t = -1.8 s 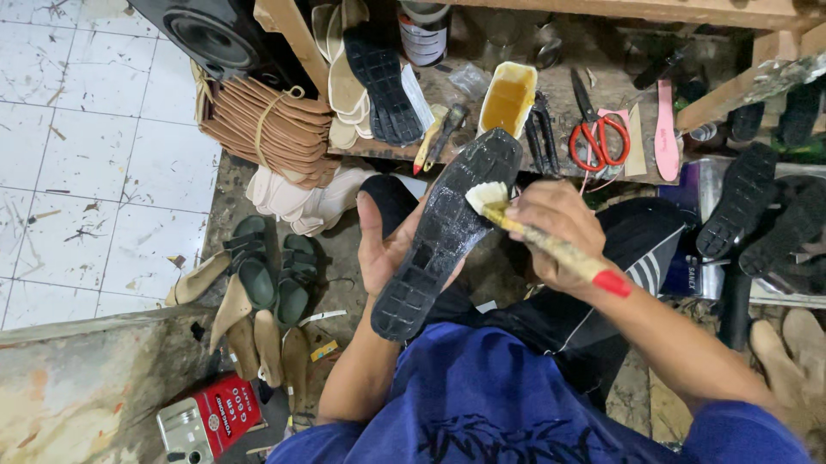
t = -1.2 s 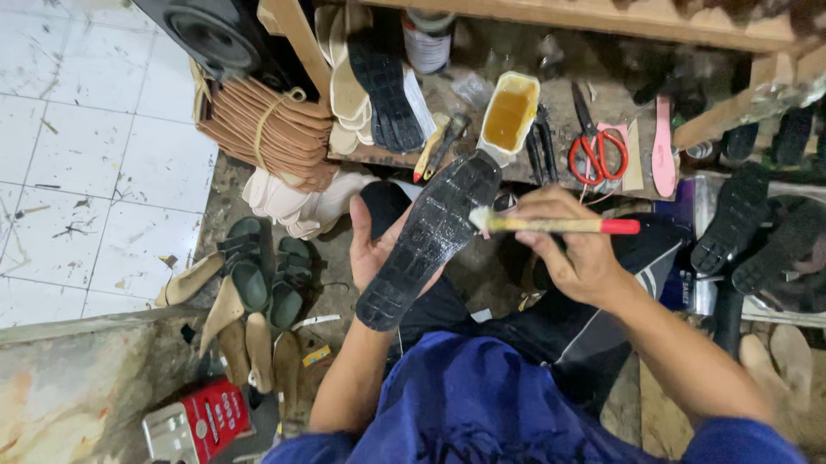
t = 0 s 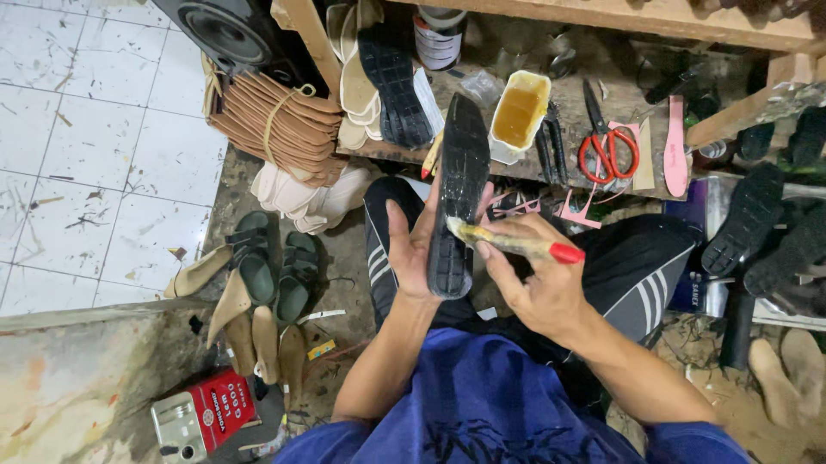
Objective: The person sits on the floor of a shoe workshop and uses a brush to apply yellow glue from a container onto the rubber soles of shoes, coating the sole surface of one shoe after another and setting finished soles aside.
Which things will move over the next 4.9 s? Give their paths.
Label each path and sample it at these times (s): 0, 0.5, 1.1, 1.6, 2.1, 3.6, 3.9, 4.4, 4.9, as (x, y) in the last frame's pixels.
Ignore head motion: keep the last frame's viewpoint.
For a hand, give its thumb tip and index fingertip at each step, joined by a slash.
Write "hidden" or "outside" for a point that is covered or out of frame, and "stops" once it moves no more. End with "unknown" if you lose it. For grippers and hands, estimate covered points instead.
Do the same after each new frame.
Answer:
glue brush with red-tipped wooden handle: (514, 241) (551, 216) (579, 193) (514, 270) (546, 282) (752, 317) outside outside (774, 289)
black rubber shoe sole: (458, 196) (461, 195) (472, 205) (482, 188) (473, 183) (699, 301) outside outside outside
left hand: (387, 210)/(452, 169) (374, 209)/(461, 164) (374, 191)/(474, 173) (396, 168)/(492, 150) (396, 163)/(477, 141) (585, 231)/(600, 214) (468, 182)/(473, 163) (401, 129)/(385, 112) (405, 102)/(382, 92)
right hand: (486, 238)/(489, 220) (498, 231)/(495, 218) (518, 216)/(512, 201) (491, 264)/(484, 250) (492, 290)/(489, 267) (738, 317)/(737, 304) outside outside (772, 286)/(758, 265)

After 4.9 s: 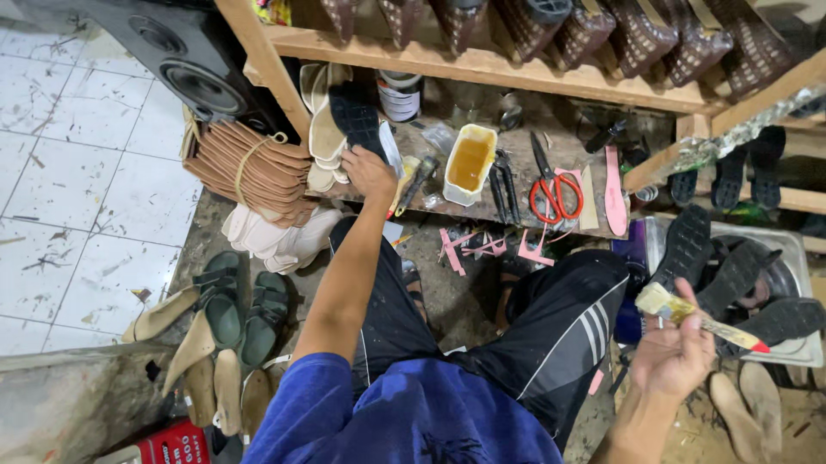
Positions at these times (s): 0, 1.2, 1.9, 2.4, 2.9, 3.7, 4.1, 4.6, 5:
glue brush with red-tipped wooden handle: (701, 321) (595, 251) (472, 232) (483, 160) (499, 165) (487, 232) (479, 255) (496, 293) (493, 265)
black rubber shoe sole: (360, 131) (343, 179) (380, 245) (303, 258) (365, 253) (431, 208) (429, 206) (421, 214) (431, 207)
left hand: (373, 152)/(351, 143) (333, 190)/(310, 143) (336, 234)/(357, 196) (274, 263)/(286, 239) (341, 242)/(350, 204) (406, 199)/(426, 167) (404, 193)/(422, 162) (401, 189)/(409, 156) (400, 193)/(432, 162)
right hand: (699, 318)/(686, 299) (578, 250)/(578, 243) (403, 263)/(416, 244) (473, 171)/(487, 167) (486, 185)/(505, 184) (455, 246)/(452, 233) (451, 268)/(446, 252) (466, 284)/(457, 273) (473, 285)/(466, 268)

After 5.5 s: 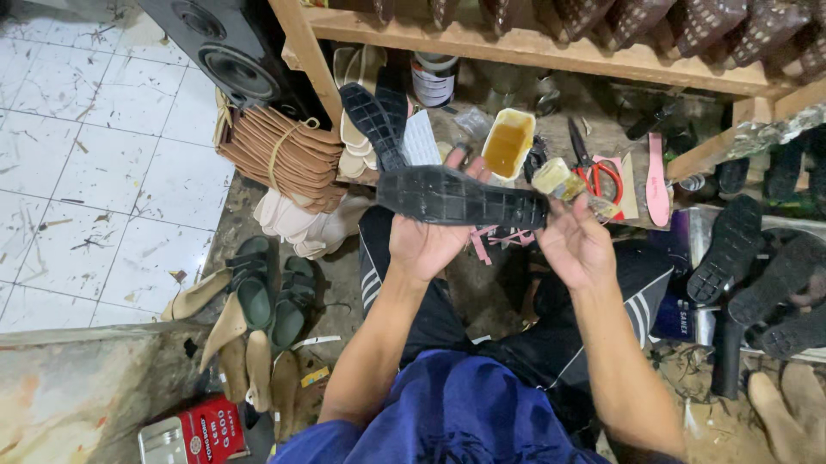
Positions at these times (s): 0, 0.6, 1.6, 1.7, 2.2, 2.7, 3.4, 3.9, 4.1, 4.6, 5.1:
glue brush with red-tipped wooden handle: (576, 193) (505, 287) (526, 297) (551, 253) (566, 211) (515, 146) (506, 250) (549, 223) (502, 274) (591, 187) (483, 304)
black rubber shoe sole: (462, 200) (423, 196) (446, 251) (446, 253) (404, 240) (387, 265) (445, 213) (452, 215) (456, 213) (467, 224) (469, 205)
left hand: (413, 175)/(462, 154) (387, 189)/(390, 138) (367, 219)/(453, 208) (362, 217)/(454, 209) (353, 213)/(410, 195) (357, 258)/(378, 232) (376, 231)/(436, 188) (362, 222)/(444, 175) (364, 224)/(451, 185) (366, 206)/(466, 193) (388, 192)/(472, 169)
right hand: (587, 195)/(558, 172) (519, 286)/(483, 261) (505, 288)/(488, 271) (516, 239)/(520, 229) (530, 226)/(524, 213) (510, 161)/(525, 156) (480, 248)/(484, 229) (493, 246)/(488, 231) (478, 270)/(470, 252) (532, 206)/(530, 191) (483, 293)/(467, 277)

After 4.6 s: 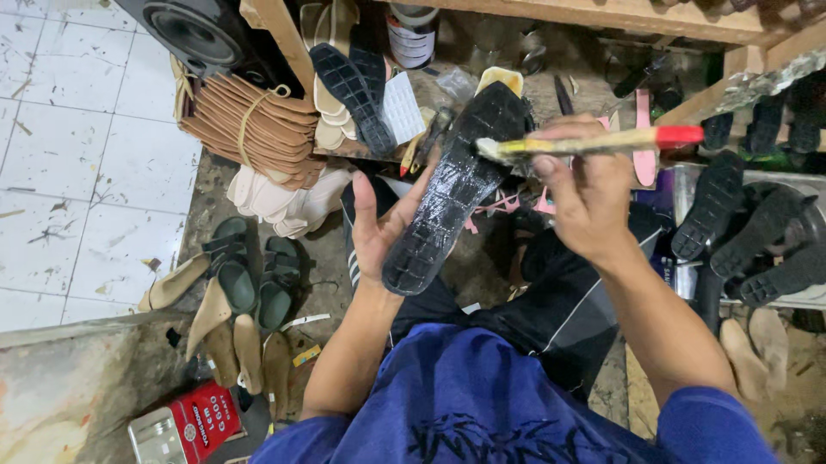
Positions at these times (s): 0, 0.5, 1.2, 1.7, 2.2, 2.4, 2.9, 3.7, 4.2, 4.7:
glue brush with red-tipped wooden handle: (589, 143) (477, 272) (542, 224) (473, 323) (475, 260) (581, 228) (527, 247) (662, 307) outside (599, 128)
black rubber shoe sole: (457, 189) (456, 169) (460, 177) (462, 155) (460, 135) (458, 143) (472, 177) (661, 287) (807, 297) (588, 156)
left hand: (347, 174)/(455, 156) (370, 159)/(459, 129) (391, 146)/(469, 131) (387, 133)/(470, 111) (388, 132)/(457, 102) (370, 151)/(458, 130) (387, 161)/(471, 148) (605, 238)/(649, 254) (515, 221)/(521, 212) (404, 197)/(402, 184)
right hand: (525, 166)/(523, 150) (476, 261)/(459, 246) (491, 219)/(490, 204) (466, 292)/(459, 274) (475, 260)/(465, 244) (522, 196)/(530, 186) (525, 223)/(522, 201) (660, 312)/(659, 294) (818, 276)/(812, 267) (593, 139)/(587, 130)

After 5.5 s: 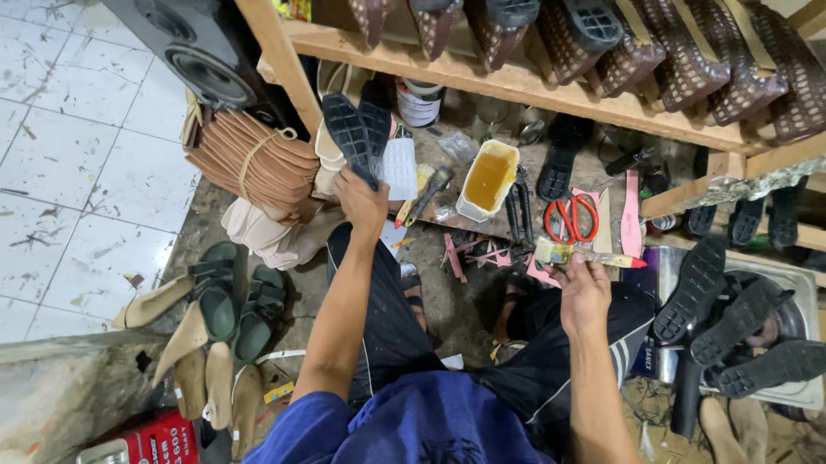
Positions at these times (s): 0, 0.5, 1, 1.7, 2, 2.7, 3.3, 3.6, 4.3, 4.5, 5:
glue brush with red-tipped wooden handle: (590, 256) (560, 222) (492, 177) (553, 225) (500, 306) (488, 319) (499, 325) (509, 309) (486, 289) (526, 316) (493, 322)
black rubber shoe sole: (352, 143) (303, 184) (375, 376) (416, 270) (444, 251) (439, 247) (434, 251) (436, 256) (385, 242) (402, 265) (443, 303)
left hand: (383, 184)/(349, 165) (318, 185)/(267, 162) (360, 339)/(386, 318) (387, 256)/(407, 217) (410, 231)/(429, 191) (410, 227)/(434, 190) (403, 227)/(428, 192) (403, 228)/(435, 194) (345, 225)/(383, 173) (369, 242)/(399, 200) (379, 267)/(451, 243)
right hand: (578, 255)/(575, 250) (543, 224)/(540, 215) (484, 190)/(497, 183) (517, 243)/(516, 232) (464, 304)/(468, 286) (457, 331)/(452, 319) (467, 338)/(459, 324) (478, 330)/(469, 314) (498, 297)/(469, 270) (518, 333)/(501, 308) (468, 309)/(469, 289)

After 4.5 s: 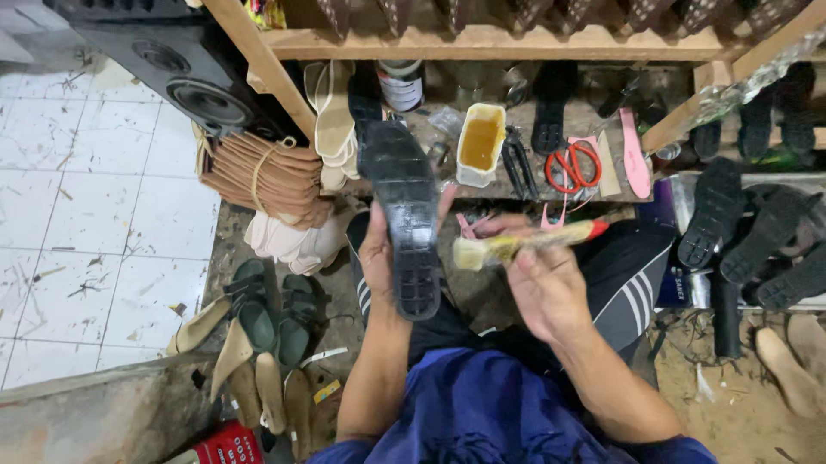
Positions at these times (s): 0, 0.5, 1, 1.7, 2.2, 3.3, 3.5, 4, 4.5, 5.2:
glue brush with red-tipped wooden handle: (530, 242) (500, 253) (538, 239) (529, 221) (491, 142) (505, 214) (482, 246) (538, 177) (487, 248) (489, 329)
black rubber shoe sole: (407, 219) (451, 247) (447, 255) (433, 263) (405, 280) (441, 213) (438, 213) (438, 217) (443, 205) (431, 208)
left hand: (373, 206)/(394, 165) (387, 228)/(451, 198) (374, 226)/(455, 210) (361, 233)/(440, 217) (376, 266)/(396, 248) (373, 234)/(437, 195) (366, 235)/(435, 193) (353, 221)/(434, 196) (364, 213)/(444, 182) (368, 193)/(435, 162)
right hand: (525, 259)/(506, 241) (475, 247)/(472, 227) (500, 249)/(492, 237) (515, 227)/(501, 214) (485, 155)/(487, 144) (476, 220)/(473, 204) (463, 264)/(455, 250) (499, 201)/(491, 188) (466, 258)/(459, 249) (477, 336)/(455, 310)

